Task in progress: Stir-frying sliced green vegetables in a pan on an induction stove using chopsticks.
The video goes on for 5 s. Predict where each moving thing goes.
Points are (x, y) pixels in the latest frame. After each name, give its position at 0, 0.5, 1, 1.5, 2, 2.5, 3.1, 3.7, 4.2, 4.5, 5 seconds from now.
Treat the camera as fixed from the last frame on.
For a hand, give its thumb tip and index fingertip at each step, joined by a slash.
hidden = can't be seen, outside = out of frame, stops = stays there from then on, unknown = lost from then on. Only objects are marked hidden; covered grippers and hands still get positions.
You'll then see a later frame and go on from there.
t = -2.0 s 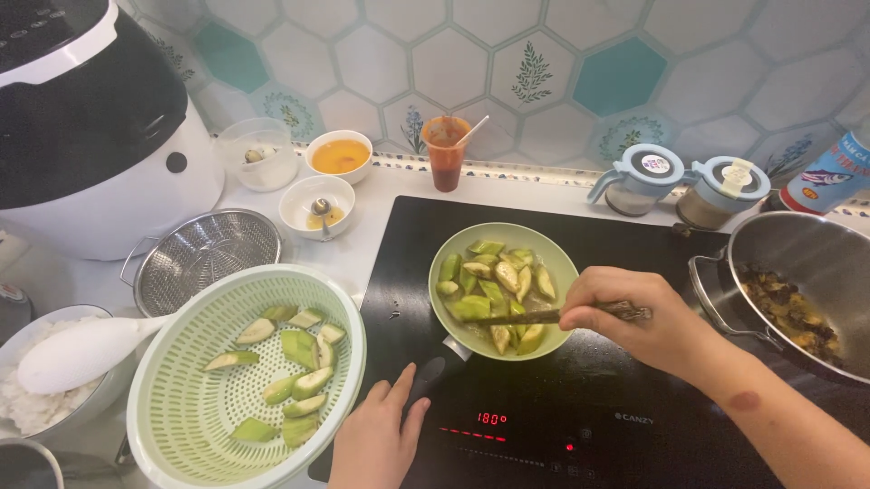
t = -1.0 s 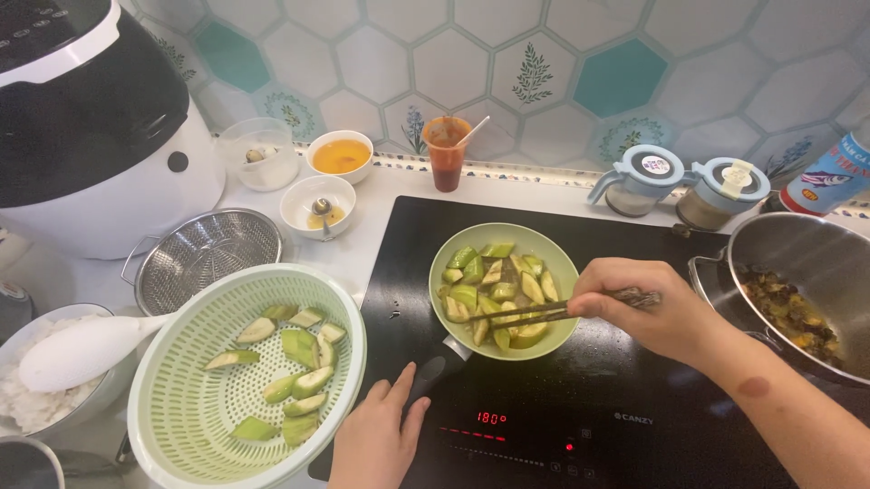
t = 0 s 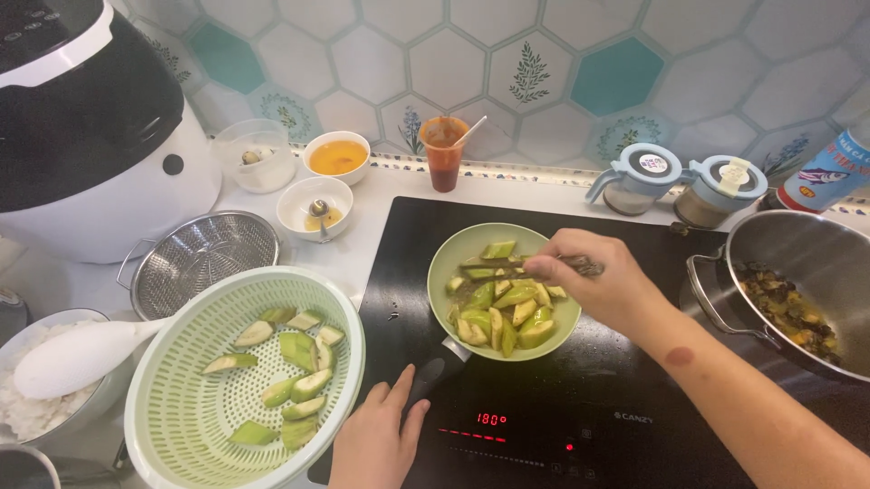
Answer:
pair of dark chopsticks: (530, 269) (566, 264) (537, 303) (578, 255) (548, 305) (571, 273) (525, 329) (560, 285) (606, 248) (594, 276) (597, 268)
batch of oily green vegetable slices: (504, 299) (504, 303) (500, 304) (503, 302) (498, 301) (504, 301) (498, 298) (503, 301) (506, 299) (503, 302) (497, 283)
right hand: (533, 267)/(537, 265) (579, 258)/(582, 258) (544, 305)/(547, 300) (629, 211)/(608, 240) (541, 330)/(538, 316) (615, 238)/(596, 248) (525, 367)/(542, 343) (579, 269)/(576, 273) (616, 237)/(605, 233) (621, 253)/(600, 261) (624, 250)/(607, 257)

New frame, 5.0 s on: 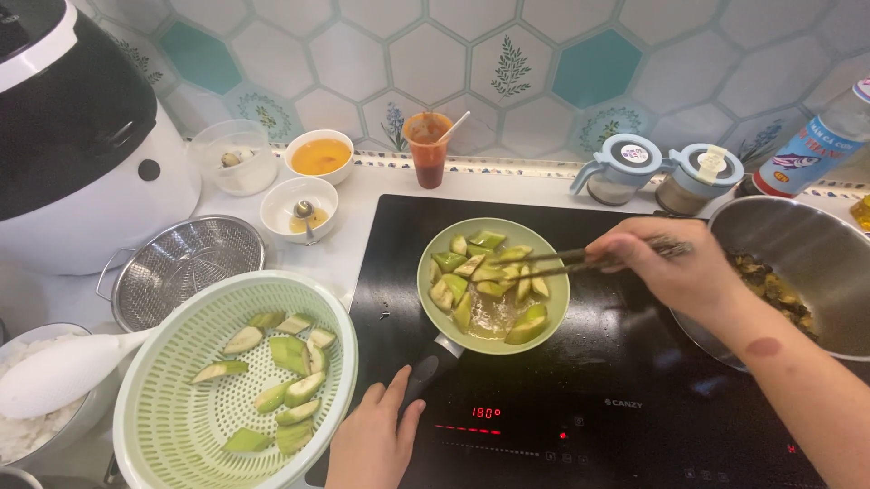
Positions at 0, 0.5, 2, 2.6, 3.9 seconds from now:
pair of dark chopsticks: (585, 259) (614, 278) (580, 234) (541, 261) (584, 246)
batch of oily green vegetable slices: (488, 278) (491, 291) (507, 282) (505, 295) (513, 289)
right hand: (610, 240)/(594, 248) (640, 239)/(624, 259) (596, 220)/(587, 224) (555, 235)/(544, 251) (599, 225)/(589, 230)

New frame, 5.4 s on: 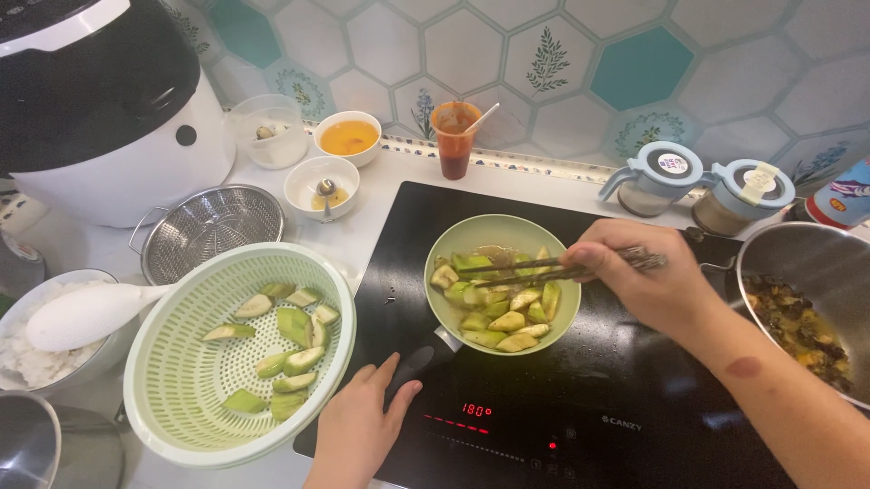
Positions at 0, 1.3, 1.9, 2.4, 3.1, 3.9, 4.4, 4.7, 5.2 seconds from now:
pair of dark chopsticks: (560, 268) (524, 314) (529, 307) (567, 248) (564, 264) (617, 246) (602, 278) (559, 301) (572, 257)
batch of oily green vegetable slices: (499, 297) (491, 291) (488, 293) (501, 294) (498, 295) (504, 280) (492, 292) stops
right hand: (578, 252)/(567, 262) (529, 342)/(523, 325) (532, 356)/(519, 323) (628, 196)/(596, 235) (582, 268)/(569, 260) (661, 218)/(640, 222) (630, 246)/(612, 260) (582, 289)/(576, 291) (583, 243)/(578, 247)

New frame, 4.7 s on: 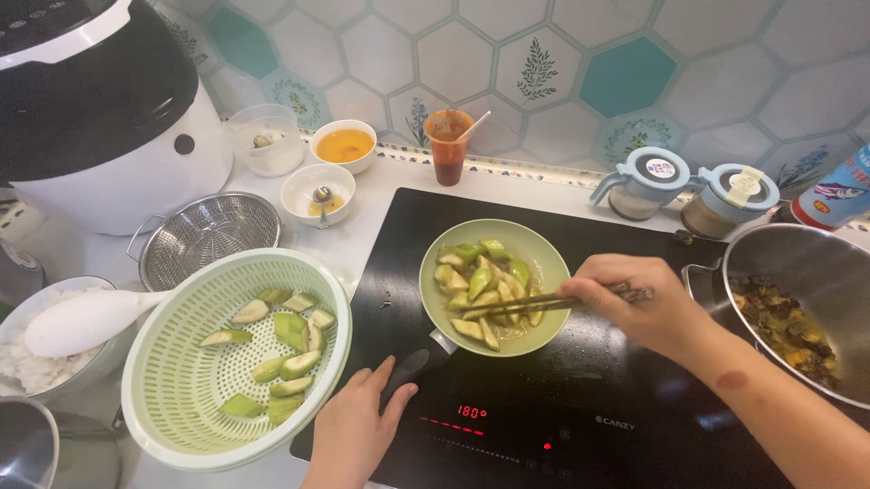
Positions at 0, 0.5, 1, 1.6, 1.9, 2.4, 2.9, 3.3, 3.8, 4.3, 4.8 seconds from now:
pair of dark chopsticks: (551, 302) (563, 258) (537, 276) (581, 271) (552, 299) (599, 283) (554, 300) (551, 234) (547, 276) (545, 274) (575, 262)
right hand: (573, 289)/(567, 292) (574, 244)/(569, 249) (550, 267)/(544, 268) (605, 238)/(591, 254) (567, 283)/(562, 289) (601, 252)/(600, 269) (570, 288)/(562, 295) (568, 216)/(561, 224) (562, 249)/(557, 266) (569, 258)/(564, 266) (584, 243)/(585, 253)

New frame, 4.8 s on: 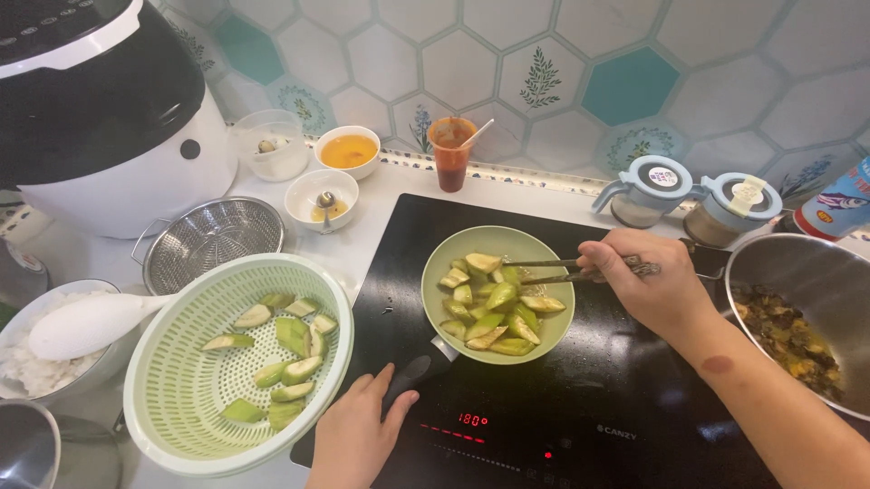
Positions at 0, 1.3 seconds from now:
pair of dark chopsticks: (578, 269) (585, 244)
right hand: (587, 250)/(588, 260) (602, 230)/(598, 237)

